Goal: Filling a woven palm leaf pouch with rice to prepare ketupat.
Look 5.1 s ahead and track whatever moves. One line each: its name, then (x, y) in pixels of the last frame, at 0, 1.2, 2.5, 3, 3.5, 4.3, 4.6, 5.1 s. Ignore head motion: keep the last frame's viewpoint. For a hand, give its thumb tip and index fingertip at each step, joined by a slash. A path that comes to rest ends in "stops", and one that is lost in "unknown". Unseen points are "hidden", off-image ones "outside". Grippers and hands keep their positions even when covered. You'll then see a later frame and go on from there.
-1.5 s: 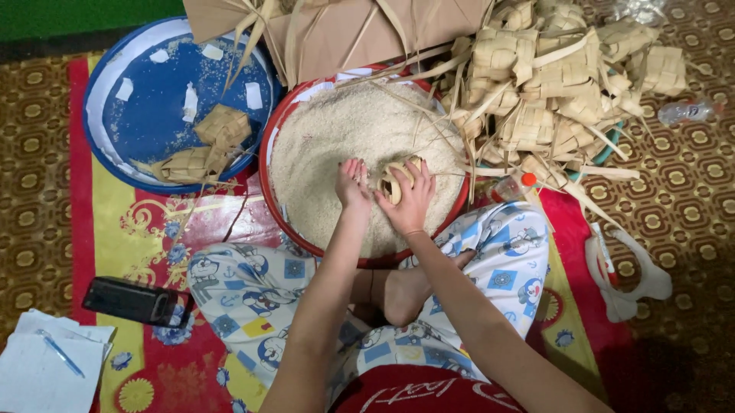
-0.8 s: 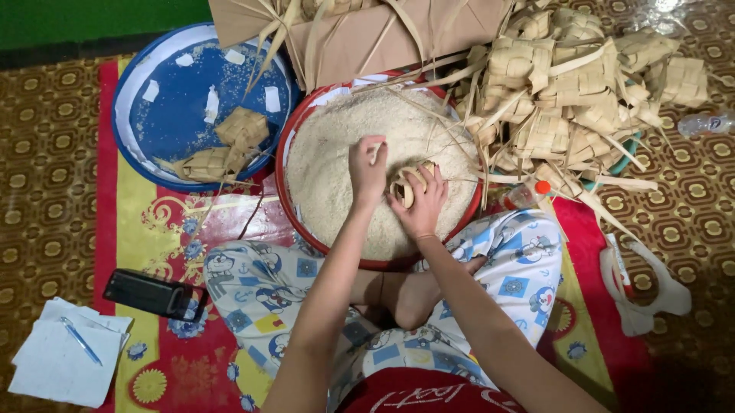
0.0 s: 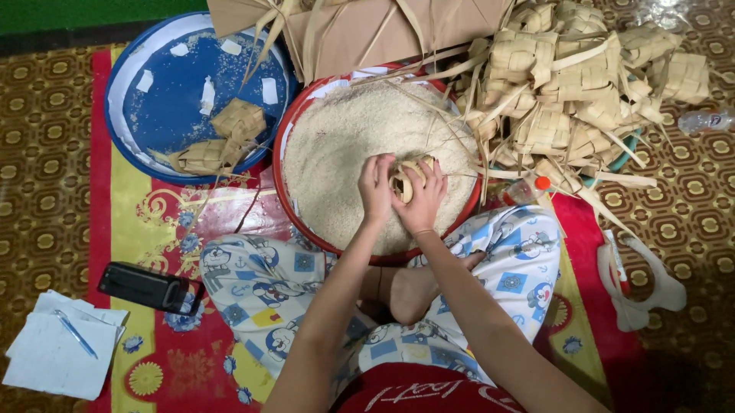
left hand: (385, 155)/(393, 156) (346, 166)/(363, 164) (397, 155)/(418, 157) (355, 169)/(373, 164) (381, 151)/(406, 157) (380, 151)/(404, 159) (362, 160)/(375, 159) (359, 154)/(379, 160)

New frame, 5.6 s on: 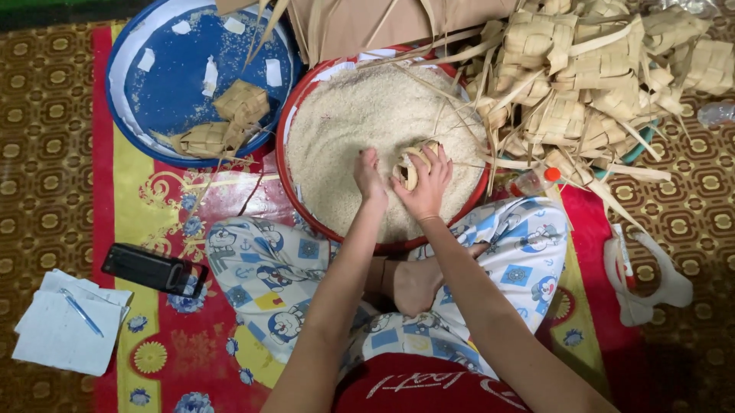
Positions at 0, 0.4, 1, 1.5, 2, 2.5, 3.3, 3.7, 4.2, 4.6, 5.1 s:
left hand: (365, 150)/(372, 149) (379, 134)/(402, 139) (360, 153)/(368, 145) (383, 135)/(398, 133) (354, 144)/(370, 148) (389, 145)/(388, 138) (396, 165)/(401, 156) (393, 164)/(399, 159) (390, 201)/(380, 178) (431, 241)/(391, 197) (438, 237)/(395, 193)

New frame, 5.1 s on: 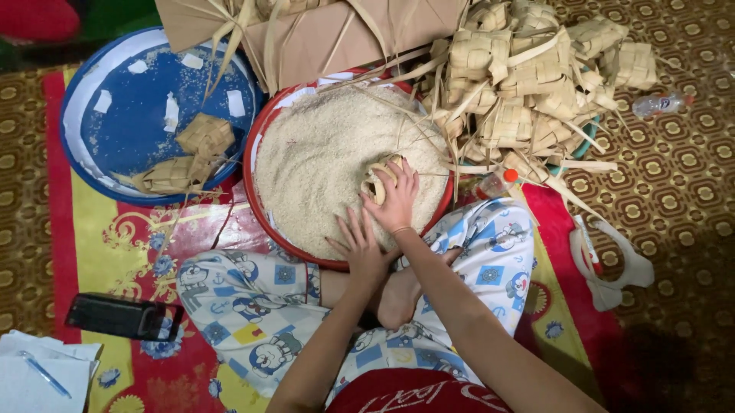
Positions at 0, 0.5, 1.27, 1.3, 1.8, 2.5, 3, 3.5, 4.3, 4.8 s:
left hand: (408, 245)/(363, 208) (408, 233)/(357, 200) (399, 229)/(357, 193) (400, 230)/(357, 192) (380, 228)/(357, 186) (362, 222)/(355, 185) stops

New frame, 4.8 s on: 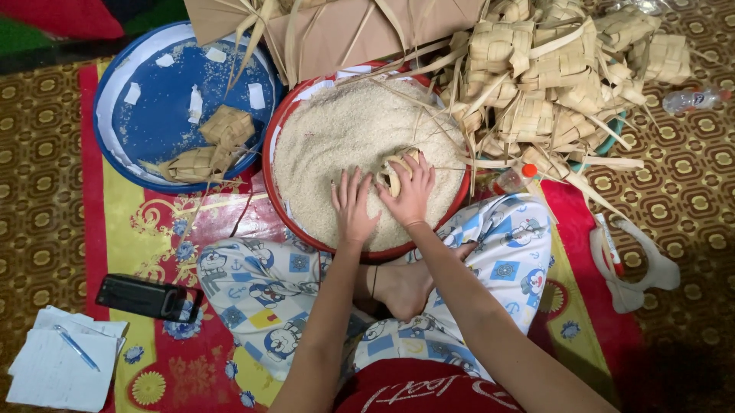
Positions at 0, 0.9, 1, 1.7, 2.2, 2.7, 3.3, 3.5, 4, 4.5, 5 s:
left hand: (379, 211)/(371, 173) (379, 212)/(363, 169) (379, 212)/(362, 169) (379, 213)/(365, 171) (379, 212)/(366, 172) (378, 212)/(365, 172) (378, 213)/(366, 168) (375, 191)/(369, 164) (378, 175)/(385, 155) (385, 174)/(388, 164) (377, 175)/(384, 163)

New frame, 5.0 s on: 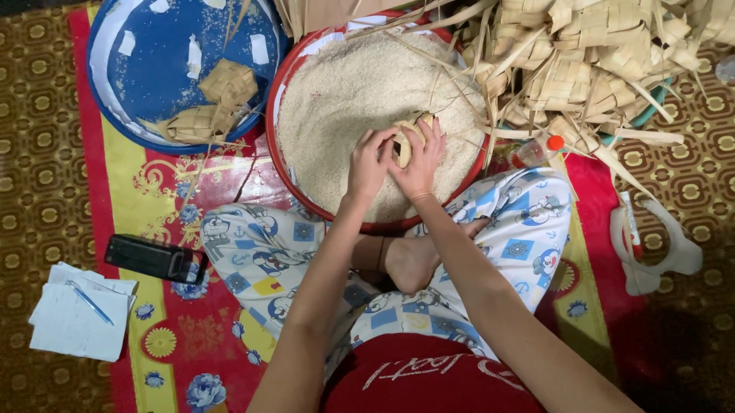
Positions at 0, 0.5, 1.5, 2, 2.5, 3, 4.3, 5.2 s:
left hand: (389, 142)/(398, 129) (389, 148)/(394, 129) (367, 105)/(389, 98) (364, 117)/(371, 111) (352, 110)/(378, 107) (365, 105)/(384, 97) (400, 119)/(412, 114) (342, 128)/(361, 121)

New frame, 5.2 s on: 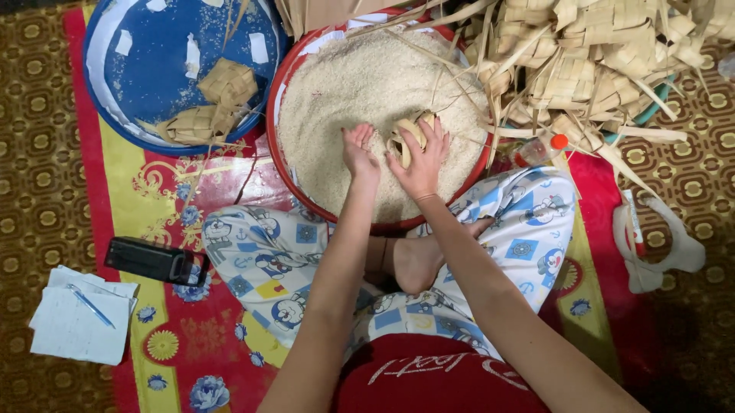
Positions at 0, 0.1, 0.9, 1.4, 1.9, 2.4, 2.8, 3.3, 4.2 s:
left hand: (342, 131)/(361, 124) (337, 130)/(355, 126) (365, 119)/(375, 113) (353, 119)/(374, 117) (385, 110)/(408, 102) (348, 137)/(350, 133) (338, 134)/(355, 125) (386, 111)/(411, 107) (342, 111)/(365, 114)

